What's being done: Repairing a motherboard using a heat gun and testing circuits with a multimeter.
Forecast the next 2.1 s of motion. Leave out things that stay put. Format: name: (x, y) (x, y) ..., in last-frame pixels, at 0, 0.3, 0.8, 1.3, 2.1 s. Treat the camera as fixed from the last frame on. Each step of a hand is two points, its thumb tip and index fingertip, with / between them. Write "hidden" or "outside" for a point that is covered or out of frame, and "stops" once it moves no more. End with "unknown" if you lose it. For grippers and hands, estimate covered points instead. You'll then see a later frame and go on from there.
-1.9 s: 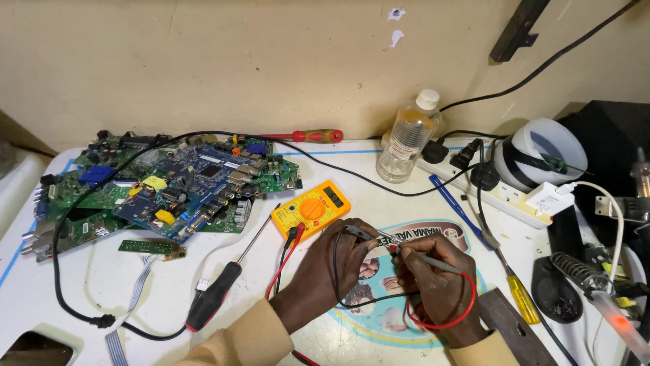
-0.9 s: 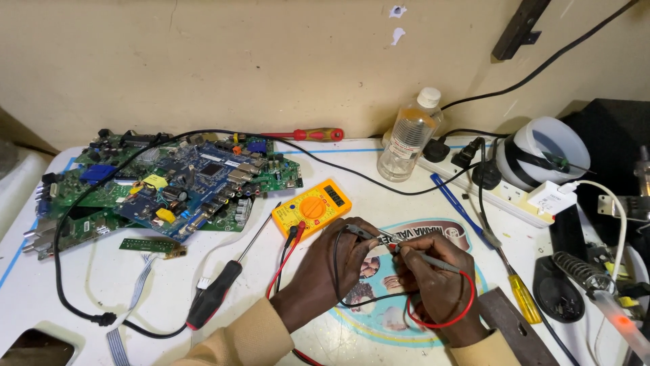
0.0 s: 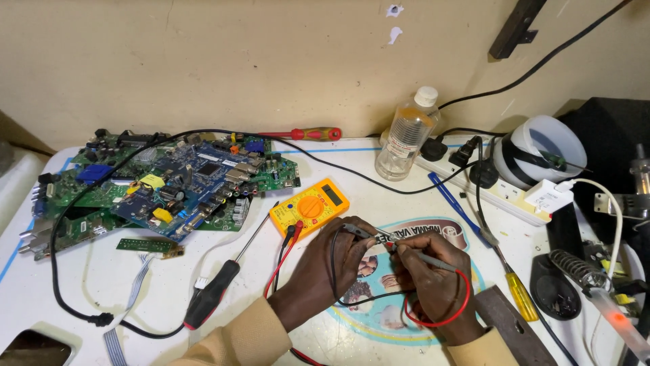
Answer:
grey multimeter probe with black lead: (356, 231) (357, 231) (349, 224) (345, 220) (350, 221)
grey multimeter probe with red lead: (430, 260) (427, 260) (434, 257) (454, 209) (424, 256)
left hand: (368, 238)/(374, 238) (367, 238)/(376, 239) (367, 231)/(369, 231) (360, 227)/(363, 227) (364, 228)/(367, 234)
right hand: (405, 247)/(397, 248) (403, 245)/(395, 247) (412, 241)/(406, 240) (451, 212)/(445, 201) (397, 244)/(395, 246)

